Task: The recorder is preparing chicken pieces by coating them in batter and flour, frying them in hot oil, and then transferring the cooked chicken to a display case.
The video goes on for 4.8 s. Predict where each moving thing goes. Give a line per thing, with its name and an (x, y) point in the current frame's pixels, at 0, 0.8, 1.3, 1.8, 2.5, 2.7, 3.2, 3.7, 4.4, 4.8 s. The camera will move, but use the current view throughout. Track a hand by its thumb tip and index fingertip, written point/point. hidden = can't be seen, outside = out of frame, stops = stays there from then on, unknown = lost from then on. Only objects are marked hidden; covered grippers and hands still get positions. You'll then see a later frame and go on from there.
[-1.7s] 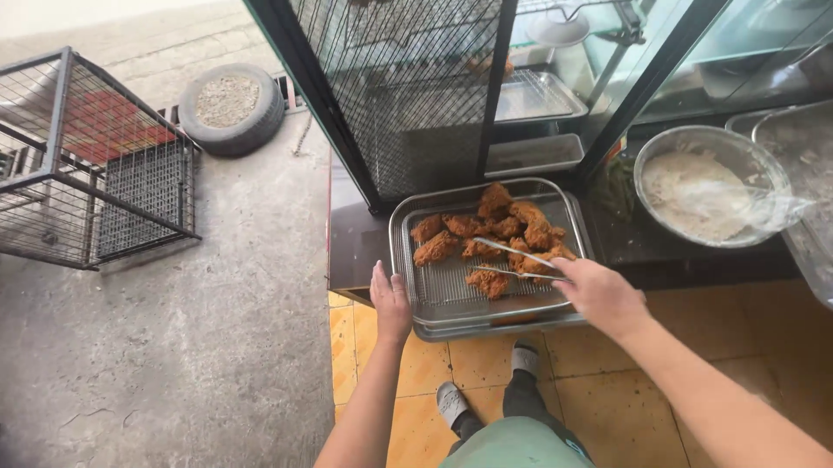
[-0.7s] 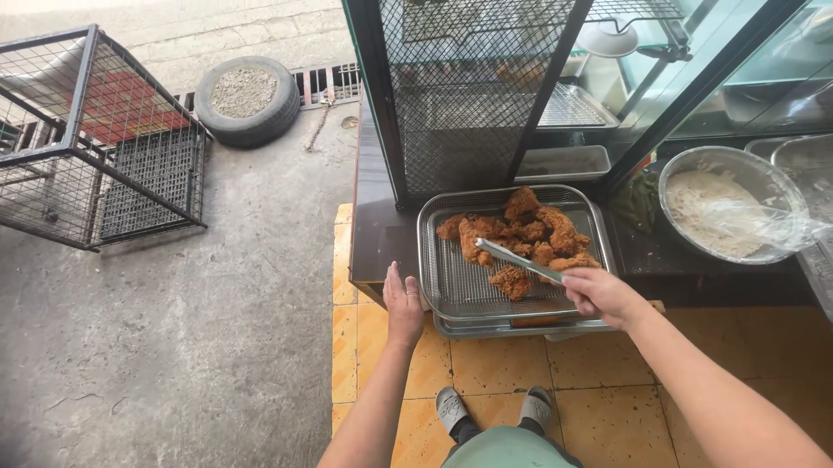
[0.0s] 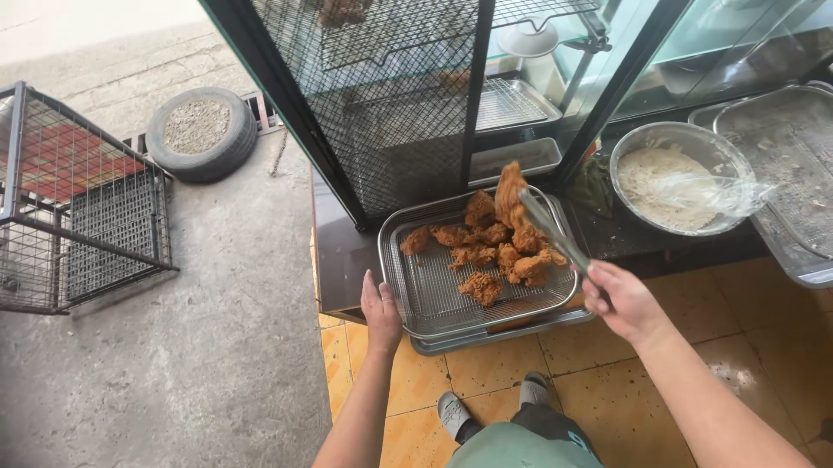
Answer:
metal tongs: (557, 234) (501, 83) (526, 93) (541, 190) (548, 240) (559, 236) (583, 260) (603, 82) outside outside
long fried chicken piece: (510, 195) (461, 104) (456, 87) stops
fried chicken drumstick: (526, 238) (526, 238) (526, 238) (526, 238) (526, 238) (525, 241) (539, 225) (545, 29) (323, 3) (338, 15)
left hand: (384, 285)/(368, 271) (378, 285)/(356, 282) (390, 272)/(366, 269) (386, 271)/(367, 260) (383, 283)/(370, 268) (383, 283)/(370, 268) (386, 277)/(372, 263) (380, 268)/(363, 255) (362, 297)/(339, 297) (368, 289)/(344, 287)
right hand: (593, 268)/(577, 269) (500, 99)/(506, 98) (526, 116)/(535, 111) (566, 217)/(569, 206) (573, 257)/(588, 257) (591, 249)/(598, 246) (623, 284)/(603, 286) (639, 134)/(632, 126) outside outside

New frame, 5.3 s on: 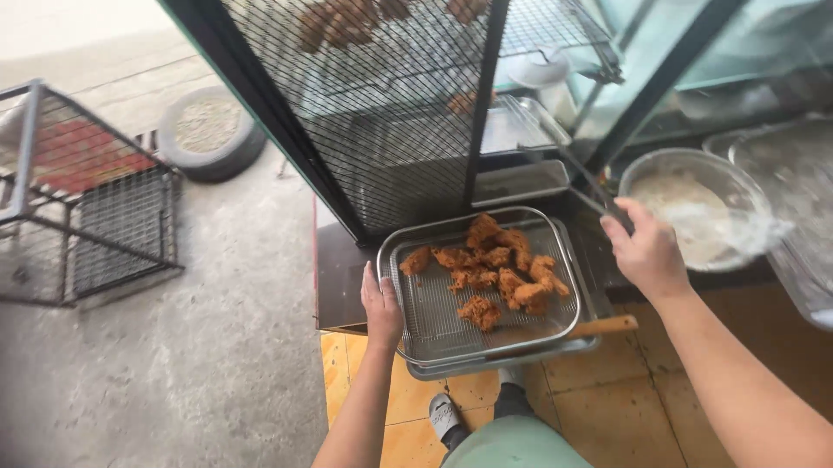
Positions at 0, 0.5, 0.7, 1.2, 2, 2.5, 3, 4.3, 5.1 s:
metal tongs: (573, 169) (594, 309) (584, 303) (598, 260) (546, 292) (555, 276) (534, 264) outside (567, 39)
fried chicken drumstick: (547, 274) (547, 274) (547, 274) (544, 264) (492, 256) (491, 258) (491, 257) outside outside
right hand: (607, 219)/(617, 203) (627, 337)/(639, 333) (619, 329)/(625, 330) (643, 267)/(649, 263) (587, 316)/(574, 326) (588, 297)/(595, 280) (565, 276)/(574, 265) (566, 28)/(558, 45) (593, 76)/(604, 71)

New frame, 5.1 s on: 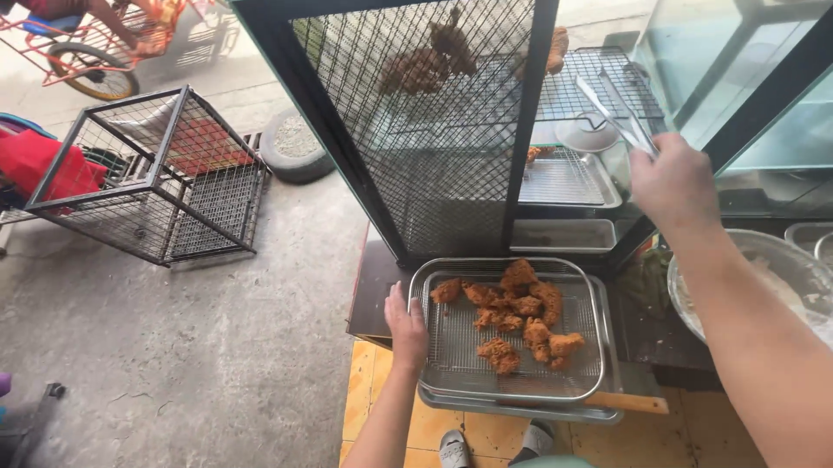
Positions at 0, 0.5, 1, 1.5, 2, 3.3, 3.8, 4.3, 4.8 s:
metal tongs: (617, 114) (603, 311) (598, 362) (583, 348) (628, 353) (627, 87) (620, 58) (624, 219) (537, 393)
fried chicken piece: (564, 344) (564, 344) (564, 344) (564, 344) (570, 324) (601, 39) (603, 39) hidden hidden
left hand: (414, 300)/(397, 284) (425, 307)/(413, 288) (426, 311)/(414, 290) (418, 315)/(408, 293) (420, 313)/(410, 291) (427, 299)/(410, 282) (417, 306)/(399, 291) (417, 304)/(404, 284) (419, 323)/(409, 301)
right hand: (638, 152)/(652, 148) (622, 345)/(638, 335) (636, 394)/(645, 382) (627, 363)/(626, 355) (673, 385)/(675, 378) (640, 131)/(627, 140) (627, 78)/(618, 87) (649, 272)/(640, 266) (573, 432)/(574, 408)

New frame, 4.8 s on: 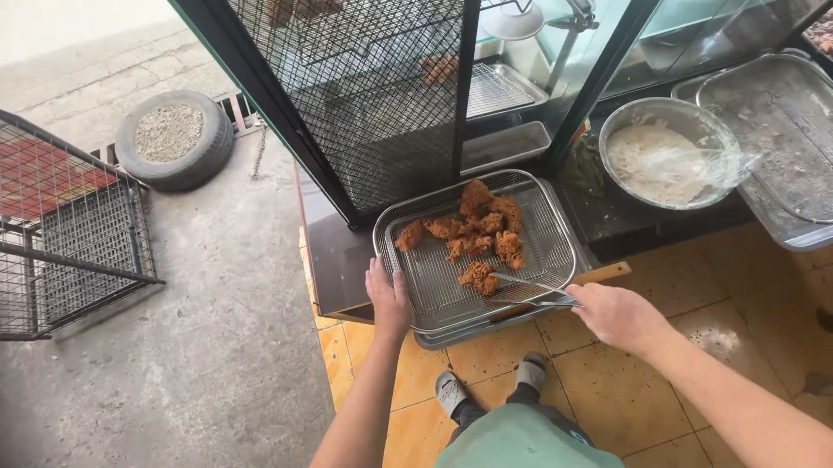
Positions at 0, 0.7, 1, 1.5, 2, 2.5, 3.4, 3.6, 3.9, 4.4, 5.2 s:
metal tongs: (534, 291) (520, 284) (536, 273) (539, 278) (578, 215) outside outside outside (555, 61) (558, 258) (582, 241)
round fried chicken piece: (478, 278) (483, 271) (483, 260) (489, 264) (512, 185) outside outside stops
craggy fried chicken piece: (509, 248) (509, 248) (509, 248) (509, 248) (509, 248) (509, 248) (509, 248) (509, 248) (509, 248) (509, 248) (526, 219)
left hand: (397, 272)/(378, 256) (400, 273)/(381, 257) (396, 270)/(373, 254) (391, 270)/(369, 254) (385, 263)/(364, 248) (383, 253)/(357, 244) (364, 286)/(335, 286) (362, 280)/(334, 277) (369, 263)/(345, 251) (392, 251)/(373, 233) (392, 257)/(373, 242)
right hand: (576, 311)/(570, 290) (566, 306)/(556, 282) (571, 289)/(566, 279) (573, 292)/(568, 283) (632, 243)/(614, 239) outside outside outside (589, 108)/(588, 92) (591, 276)/(589, 261) (625, 266)/(610, 256)

